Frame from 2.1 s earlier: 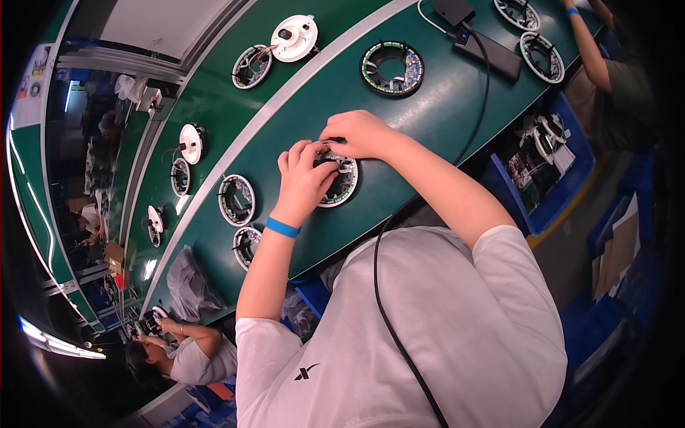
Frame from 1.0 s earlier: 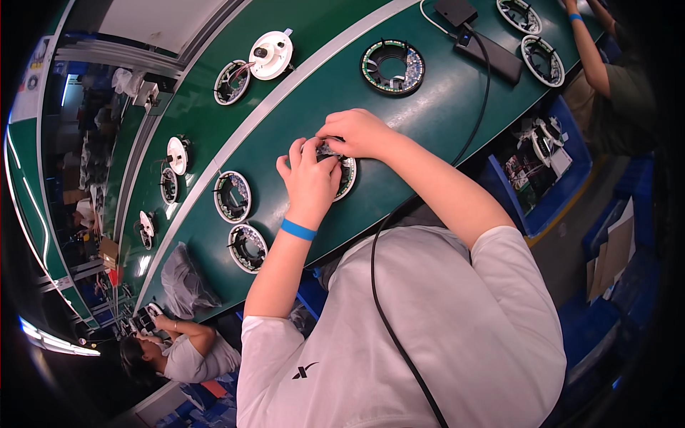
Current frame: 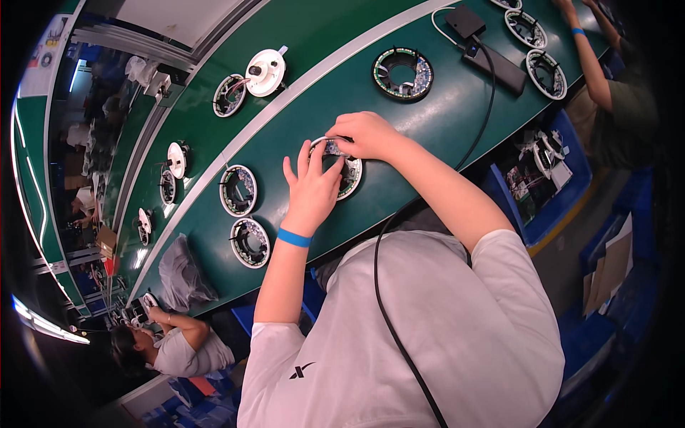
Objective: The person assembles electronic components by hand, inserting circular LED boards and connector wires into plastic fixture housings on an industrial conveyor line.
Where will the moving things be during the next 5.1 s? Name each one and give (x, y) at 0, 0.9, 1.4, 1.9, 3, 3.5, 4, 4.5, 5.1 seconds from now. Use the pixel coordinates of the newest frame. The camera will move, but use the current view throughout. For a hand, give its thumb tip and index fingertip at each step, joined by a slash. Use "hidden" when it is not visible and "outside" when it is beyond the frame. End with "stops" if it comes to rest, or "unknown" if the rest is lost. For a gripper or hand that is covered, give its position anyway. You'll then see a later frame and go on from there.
white round cover with wires: hidden (559, 163) (537, 158) (539, 171) (379, 130) (385, 117) (404, 127) (393, 125) (408, 120)
left hand: (335, 177)/(340, 160) (329, 155)/(330, 150) (326, 166)/(328, 150) (348, 198)/(294, 169) (338, 187)/(315, 164) (381, 127)/(388, 131) (405, 189)/(390, 154) (345, 203)/(299, 176) (351, 192)/(307, 163)
right hand: (339, 141)/(333, 137) (489, 120)/(486, 116) (543, 168)/(533, 165) (546, 179)/(543, 180) (428, 124)/(425, 121) (415, 134)/(417, 132) (423, 151)/(416, 140) (402, 235)/(393, 224) (442, 143)/(441, 138)

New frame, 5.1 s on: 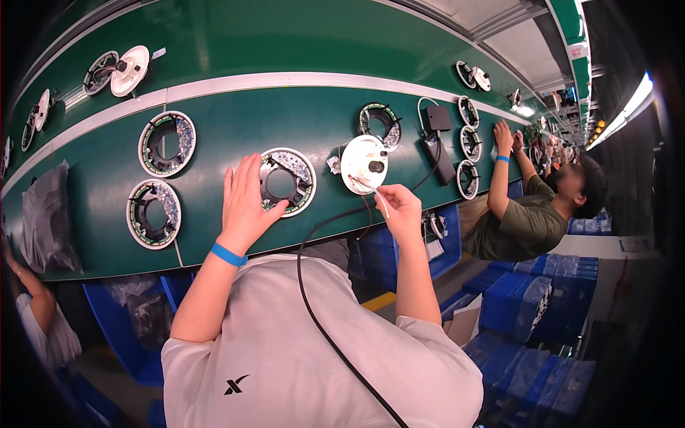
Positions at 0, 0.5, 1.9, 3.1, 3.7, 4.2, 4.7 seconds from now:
white ring housing with LED board: (284, 182) (285, 181) (283, 180) (298, 188) stops
left hand: (280, 203)/(257, 155) (283, 201)/(263, 156) (349, 177)/(347, 174) (297, 204)/(290, 143) (298, 217)/(292, 146) unknown
right hand: (378, 195)/(379, 190) (379, 189)/(379, 183) (356, 175)/(355, 173) (316, 161)/(322, 159) stops

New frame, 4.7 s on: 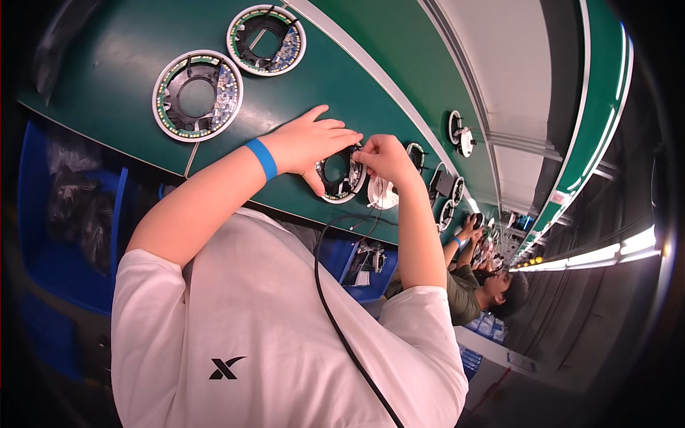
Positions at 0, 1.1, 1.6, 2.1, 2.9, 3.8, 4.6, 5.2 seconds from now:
white round cover with wires: (383, 186) (384, 184) (390, 178) (392, 173) (390, 172) (389, 171) (390, 174) (389, 177)
right hand: (355, 157)/(365, 160) (347, 224)/(349, 224) (363, 181)/(366, 179) (360, 166)/(363, 159) (354, 167)/(358, 164) (368, 171)/(373, 159) (402, 166)/(406, 161) (376, 166)/(378, 159)

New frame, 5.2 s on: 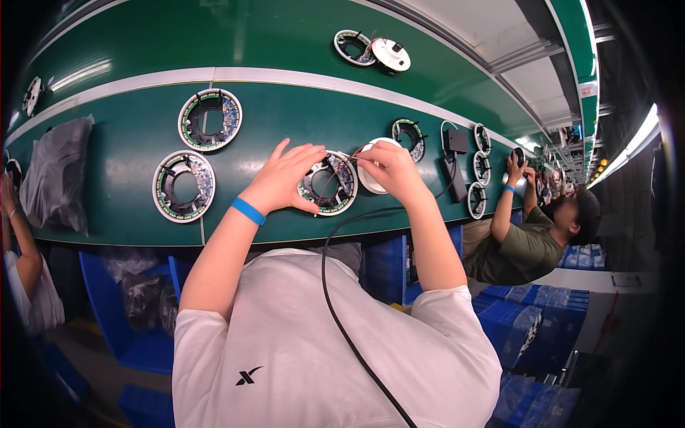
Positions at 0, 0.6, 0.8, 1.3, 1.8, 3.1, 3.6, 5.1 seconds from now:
right hand: (362, 162)/(361, 156) (370, 170)/(368, 164) (365, 166)/(361, 155) (345, 172)/(341, 167) (346, 183)/(347, 180) (356, 179)/(359, 181) (354, 181)/(363, 179) (385, 166)/(385, 163)

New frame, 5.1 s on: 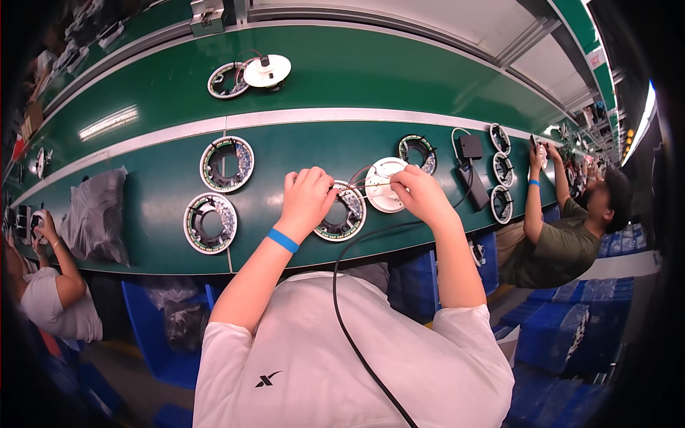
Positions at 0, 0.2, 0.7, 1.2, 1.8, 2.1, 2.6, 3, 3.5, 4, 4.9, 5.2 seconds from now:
white ring housing with LED board: (337, 211) (347, 210) (353, 215) (322, 216) (294, 214) (282, 214) (284, 214) (284, 211) (291, 208) (328, 207) (301, 126) (310, 94)
white round cover with wires: (390, 185) (400, 184) (410, 188) (361, 190) (332, 191) (327, 189) (323, 188) (328, 185) (337, 181) (380, 179) (356, 107) (368, 81)
left hand: (333, 191)/(331, 182) (336, 193)/(334, 188) (345, 190)/(344, 186) (348, 194)/(349, 186) (346, 220)/(343, 210) (342, 232)/(330, 193) (347, 238)/(330, 189) (346, 238)/(329, 189) (339, 234)/(322, 190) (306, 209)/(302, 203) (278, 138)/(270, 123) (287, 103)/(275, 93)
right hand: (394, 185)/(395, 182) (396, 184)/(395, 181) (375, 190)/(376, 182) (376, 191)/(375, 189) (367, 214)/(369, 211) (370, 206)/(373, 207) (371, 205)/(376, 208) (368, 205)/(374, 206) (362, 206)/(368, 202) (407, 196)/(409, 189) (356, 127)/(361, 121) (358, 103)/(365, 99)

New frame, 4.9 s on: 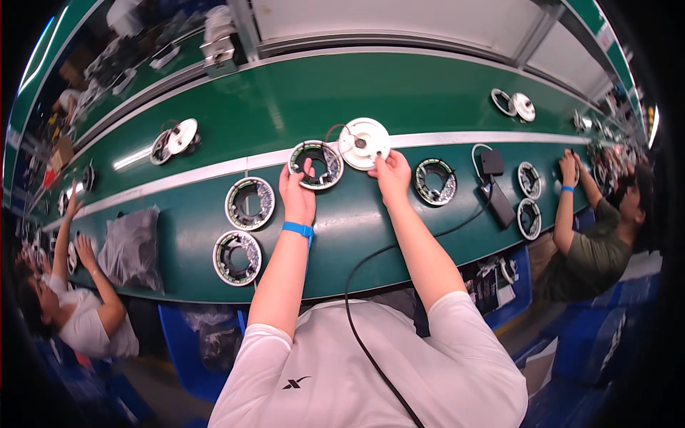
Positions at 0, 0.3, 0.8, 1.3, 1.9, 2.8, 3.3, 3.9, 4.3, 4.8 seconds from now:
white ring housing with LED board: (316, 165) (324, 130) (321, 121) (285, 133) stops
white round cover with wires: (364, 143) (377, 113) (372, 109) (331, 118) stops
white ring housing with LED board: (249, 203) (249, 203) (249, 203) (249, 203) (254, 202) (351, 226) (355, 230) (364, 233) stops
white round cover with wires: hidden hidden hidden hidden hidden hidden (480, 267) (485, 272) (486, 285) (503, 237)
left hand: (302, 173)/(294, 158) (308, 137)/(296, 129) (314, 125)/(286, 120) (346, 258)/(335, 232) (265, 227)/(235, 197) (341, 258)/(336, 225) (344, 260)/(330, 208) (356, 266)/(340, 209) (353, 263)/(338, 209) (347, 255)/(335, 213)
right hand: (378, 156)/(382, 150) (377, 131)/(385, 126) (368, 121)/(378, 120) (377, 125)/(387, 117) (368, 175)/(373, 163) (478, 258)/(490, 255) (470, 267)/(469, 271) (488, 272)/(485, 264) (492, 291)/(489, 290) (518, 258)/(516, 246)

